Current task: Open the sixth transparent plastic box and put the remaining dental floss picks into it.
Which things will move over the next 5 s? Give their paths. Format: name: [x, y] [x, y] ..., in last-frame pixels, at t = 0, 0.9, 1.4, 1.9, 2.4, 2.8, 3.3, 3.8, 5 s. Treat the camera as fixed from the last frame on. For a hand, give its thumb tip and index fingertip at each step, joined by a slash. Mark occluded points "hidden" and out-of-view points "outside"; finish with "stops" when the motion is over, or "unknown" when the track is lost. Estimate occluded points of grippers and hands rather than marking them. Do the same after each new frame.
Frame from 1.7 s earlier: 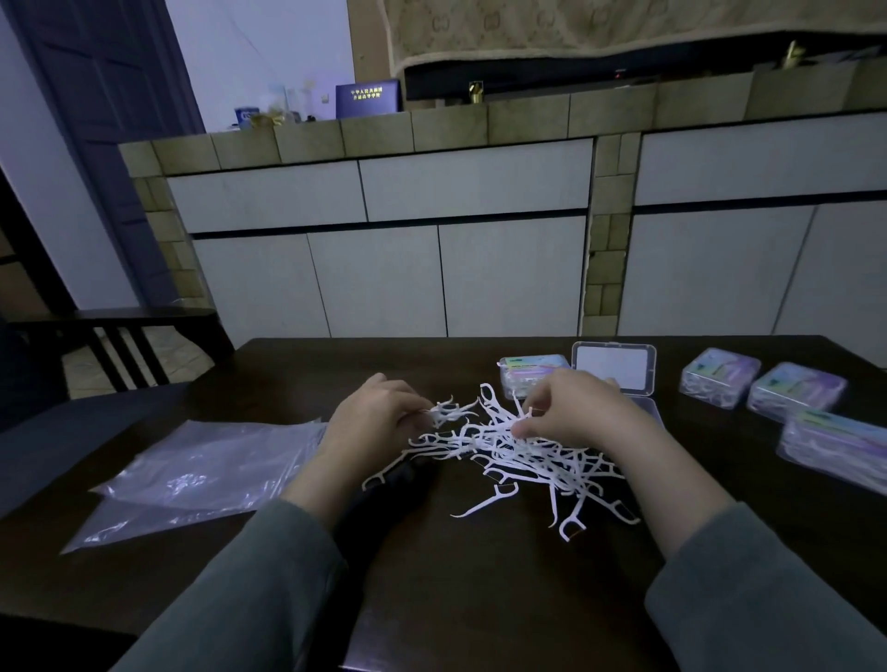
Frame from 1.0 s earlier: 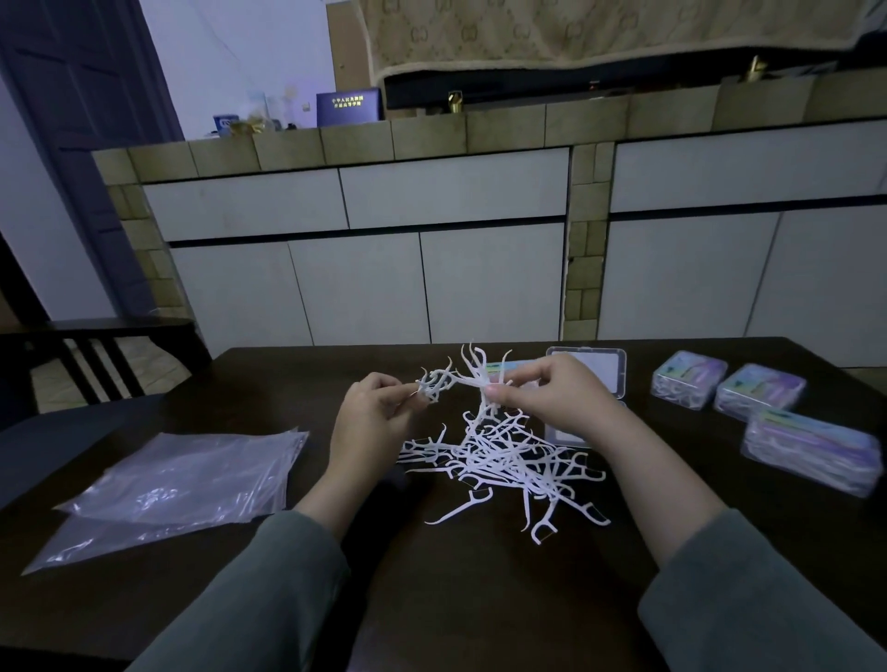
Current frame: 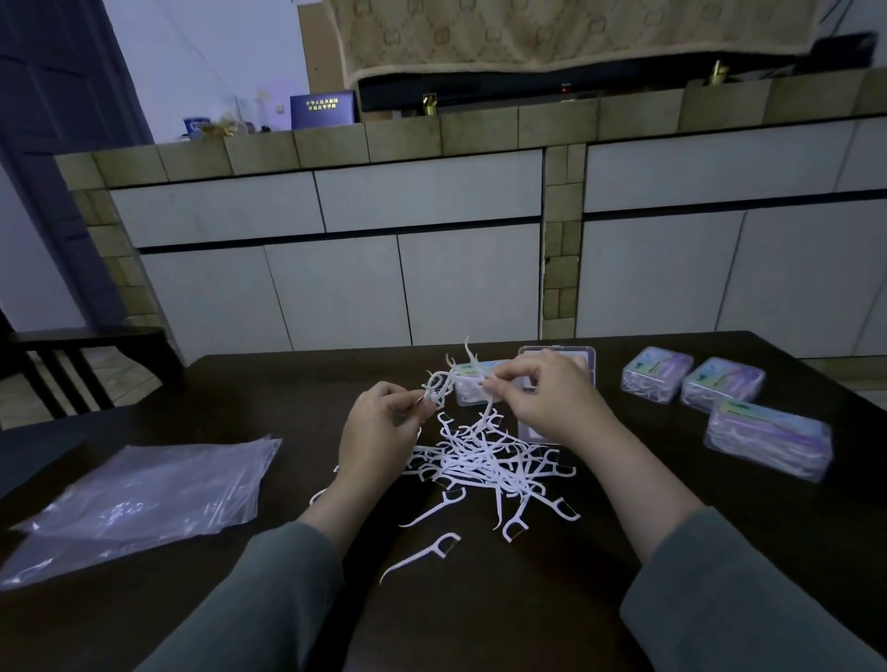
pile of white floss picks: [488, 461] [488, 461] [488, 461] [488, 461] [488, 461] [488, 461] [488, 461] [488, 461] [456, 459]
bunch of white floss picks: [459, 378] [583, 373] [562, 392] [545, 421] [551, 426] [544, 422] [535, 416] [544, 425] hidden
left hand: [432, 398]/[428, 389] [561, 406]/[557, 393] [558, 434]/[537, 391] [551, 439]/[525, 389] [553, 439]/[527, 390] [553, 439]/[529, 393] [554, 439]/[526, 390] [554, 441]/[524, 394] [369, 594]/[361, 560]
right hand: [485, 371]/[483, 369] [607, 345]/[605, 340] [576, 360]/[576, 351] [560, 412]/[555, 404] [575, 405]/[567, 398] [526, 406]/[516, 394] [528, 394]/[523, 397] [556, 414]/[550, 411] [470, 501]/[506, 468]

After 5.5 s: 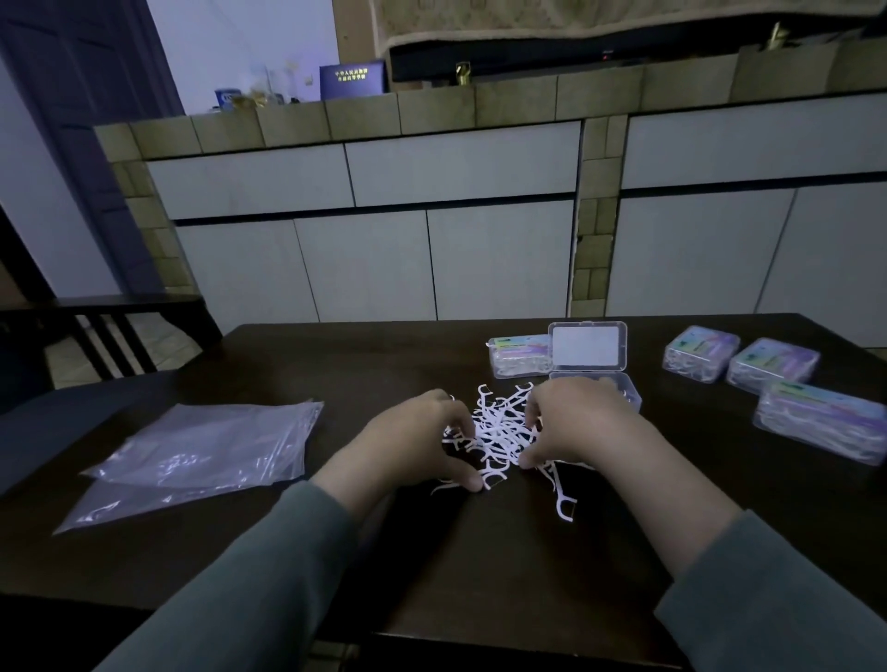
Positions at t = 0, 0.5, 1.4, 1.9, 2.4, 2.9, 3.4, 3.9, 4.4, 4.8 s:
pile of white floss picks: [496, 432] [500, 423] [516, 420] [540, 434] stops
bunch of white floss picks: hidden hidden [503, 380] [552, 367] [569, 364] [584, 367] [607, 392] [600, 394] [593, 397] [590, 395]
left hand: [481, 483]/[476, 437] [470, 431]/[477, 418] [455, 383]/[457, 379] [485, 376]/[485, 368] [540, 360]/[539, 352] [559, 354]/[562, 348] [596, 384]/[594, 366] [625, 378]/[629, 361] [594, 366]/[590, 364] [574, 385]/[578, 387]
right hand: [513, 455]/[525, 412] [523, 431]/[530, 410] [541, 385]/[548, 381] [607, 357]/[609, 354] [586, 367]/[581, 362] [610, 399]/[625, 349] [605, 413]/[616, 357] [607, 411]/[606, 361] [601, 413]/[613, 359] [599, 412]/[611, 359]

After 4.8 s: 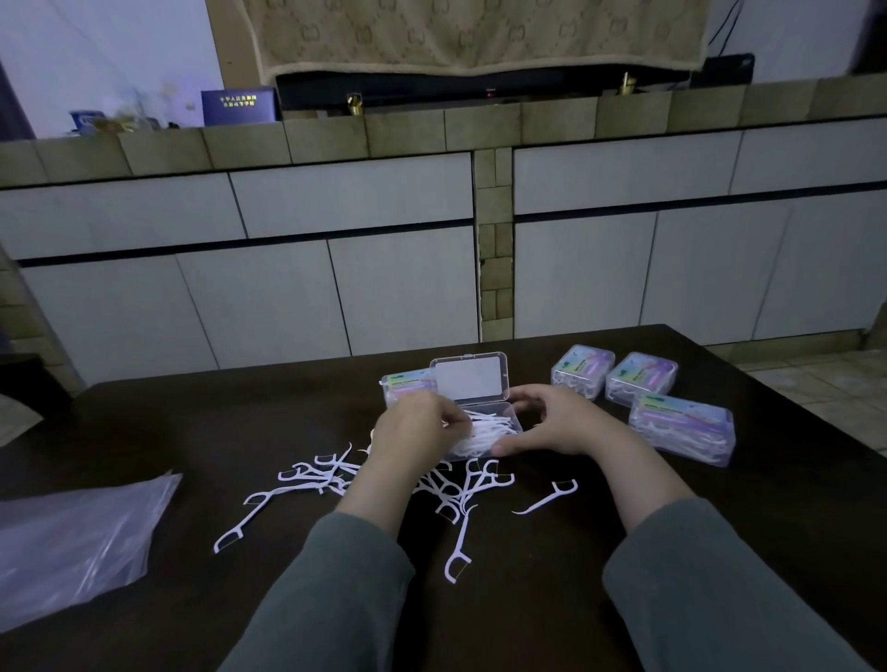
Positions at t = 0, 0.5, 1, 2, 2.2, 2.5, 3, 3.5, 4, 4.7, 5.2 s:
pile of white floss picks: [430, 481] [430, 481] [430, 481] [382, 486] [373, 486] [364, 491] [353, 497] [344, 508] [360, 499] stops
bunch of white floss picks: hidden hidden hidden hidden hidden hidden hidden [357, 471] [362, 432] [430, 389] [487, 404]
left hand: [465, 420]/[470, 420] [466, 405]/[475, 402] [492, 487]/[439, 435] [380, 544]/[348, 457] [363, 524]/[351, 458] [349, 516]/[337, 471] [335, 488]/[338, 484] [324, 455]/[329, 458] [321, 425]/[328, 427] [390, 394]/[393, 391] [454, 388]/[459, 388]
right hand: [488, 446]/[501, 387] [492, 449]/[505, 387] [529, 452]/[549, 439] [429, 506]/[431, 468] [407, 499]/[412, 463] [393, 500]/[403, 460] [392, 489]/[394, 476] [405, 464]/[406, 454] [432, 401]/[437, 390] [471, 390]/[474, 384] [499, 441]/[504, 377]

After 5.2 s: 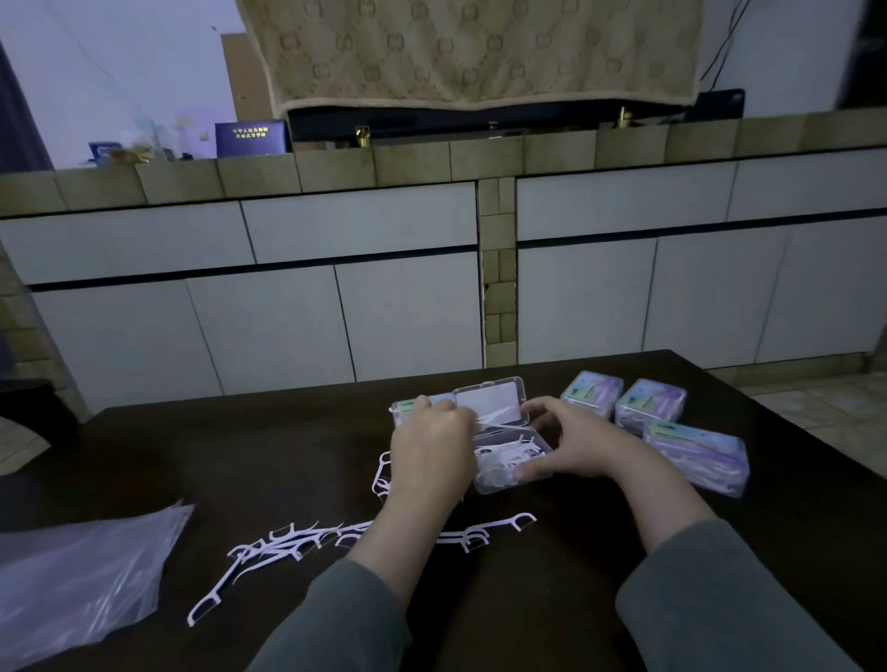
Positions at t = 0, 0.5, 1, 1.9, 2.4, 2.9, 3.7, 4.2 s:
clear plastic box with hinged lid: [500, 435] [496, 434] [490, 437] [487, 438] [483, 430] [486, 437] stops
pile of white floss picks: [353, 533] [353, 533] [353, 533] [353, 533] [353, 533] [353, 533] [380, 541] [365, 545]
bunch of white floss picks: [499, 432] [500, 455] [490, 453] [499, 451] [522, 453] [509, 458] hidden hidden
left hand: [465, 417]/[470, 416] [483, 437]/[471, 428] [449, 438]/[461, 442] [480, 456]/[481, 443] [521, 452]/[528, 448] [493, 446]/[498, 438] [259, 561]/[248, 545] [300, 547]/[305, 528]
right hand: [512, 470]/[515, 405] [510, 479]/[510, 412] [501, 482]/[504, 417] [499, 485]/[502, 418] [504, 485]/[498, 422] [500, 488]/[502, 422] [495, 527]/[490, 492] [421, 492]/[416, 489]

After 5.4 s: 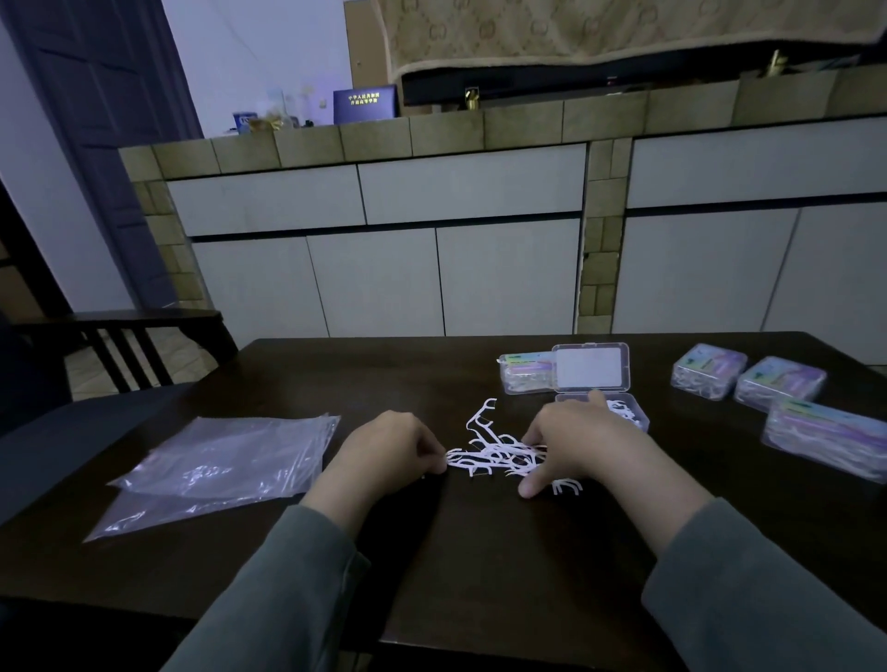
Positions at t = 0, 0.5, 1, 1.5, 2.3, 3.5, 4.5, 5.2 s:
pile of white floss picks: [493, 452] [497, 448] [539, 467] stops
bunch of white floss picks: hidden hidden [520, 416] [594, 372] [610, 391] [594, 417] stops
left hand: [443, 458]/[446, 453] [455, 436]/[443, 433] [468, 395]/[467, 396] [569, 355]/[574, 362] [626, 398]/[615, 381] [602, 442]/[567, 394] stops
right hand: [511, 479]/[531, 444] [534, 463]/[545, 435] [559, 421]/[569, 406] [625, 383]/[629, 372] [620, 386]/[623, 382] [591, 393]/[585, 392] [618, 416]/[630, 394] [598, 386]/[577, 364]

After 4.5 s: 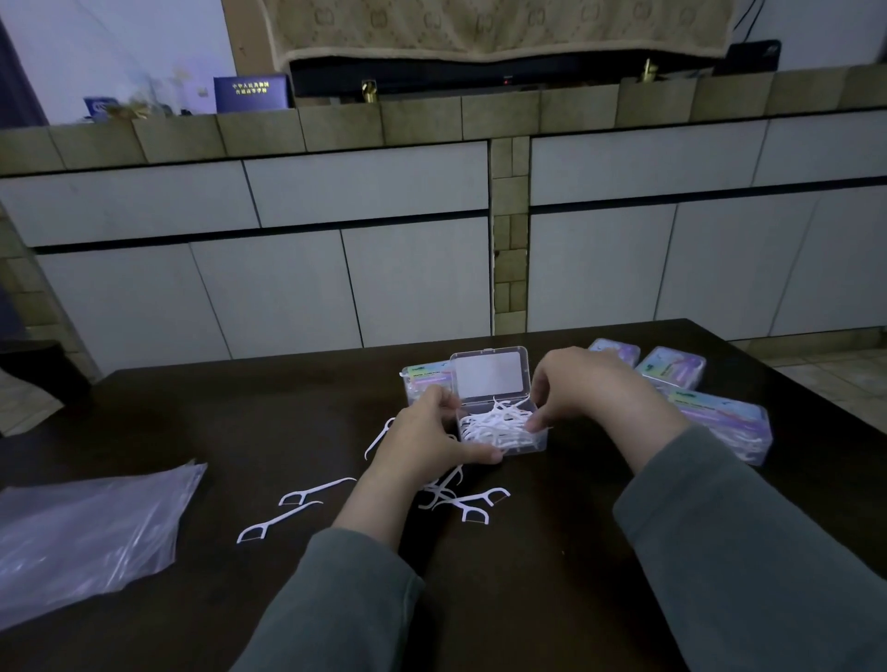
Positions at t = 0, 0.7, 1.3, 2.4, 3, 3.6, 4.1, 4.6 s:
pile of white floss picks: [446, 493] [446, 493] [446, 493] [446, 493] [429, 488] [391, 483] [397, 480] [390, 489]
bunch of white floss picks: [500, 423] [497, 421] [479, 421] [500, 426] hidden hidden hidden hidden
left hand: [503, 454]/[464, 403] [500, 456]/[464, 402] [501, 455]/[465, 400] [501, 457]/[463, 403] [409, 473]/[405, 434] [310, 514]/[310, 506] [371, 448]/[372, 419] [359, 487]/[341, 475]
right hand: [522, 424]/[534, 399] [500, 395]/[479, 373] [477, 397]/[448, 377] [510, 406]/[502, 399] [451, 491]/[472, 451] [436, 505]/[433, 493] [432, 454]/[430, 446] [399, 468]/[416, 461]

